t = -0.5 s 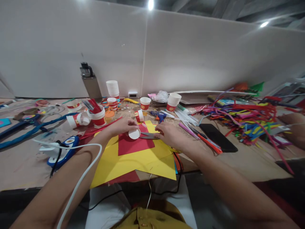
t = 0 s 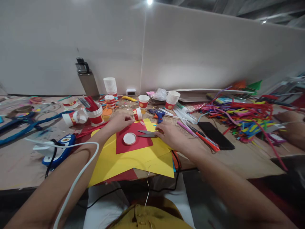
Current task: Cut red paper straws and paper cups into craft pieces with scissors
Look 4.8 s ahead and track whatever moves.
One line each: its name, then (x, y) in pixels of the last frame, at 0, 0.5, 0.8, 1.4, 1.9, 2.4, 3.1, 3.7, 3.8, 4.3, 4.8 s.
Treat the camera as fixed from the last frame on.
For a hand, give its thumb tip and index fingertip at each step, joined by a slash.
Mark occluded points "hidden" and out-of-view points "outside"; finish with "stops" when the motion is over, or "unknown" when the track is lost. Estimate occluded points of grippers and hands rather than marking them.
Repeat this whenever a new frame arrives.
thin wooden stick: hidden hidden hidden hidden (143, 124) (143, 119) (143, 119) (144, 120) (144, 120) (143, 117) hidden
white paper-wrapped straw: hidden hidden hidden hidden hidden hidden hidden hidden hidden (165, 104) (140, 113)
left hand: (135, 120)/(132, 124) (136, 119)/(136, 120) (138, 118)/(138, 119) (125, 107)/(127, 108) (144, 126)/(147, 125) (145, 122)/(146, 122) (144, 122)/(145, 121) (145, 122)/(146, 123) (145, 123)/(146, 124) (144, 119)/(145, 121) (142, 114)/(145, 113)
right hand: (155, 131)/(157, 132) (142, 122)/(140, 120) (143, 122)/(143, 122) (154, 114)/(154, 115) (174, 105)/(176, 108) (181, 110)/(181, 111) unknown

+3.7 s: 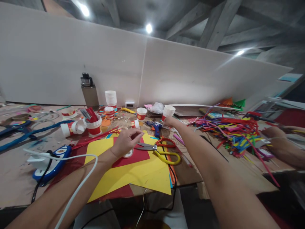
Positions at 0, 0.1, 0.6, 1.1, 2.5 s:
white paper-wrapped straw: hidden hidden (162, 117) (138, 126) (143, 132)
left hand: (143, 135)/(143, 136) (143, 135)/(144, 136) (142, 132)/(143, 134) (140, 127)/(143, 126) (146, 134)/(147, 136)
right hand: (163, 126)/(164, 124) (162, 126)/(163, 124) (162, 121)/(164, 121) (139, 133)/(137, 130) (147, 127)/(147, 126)

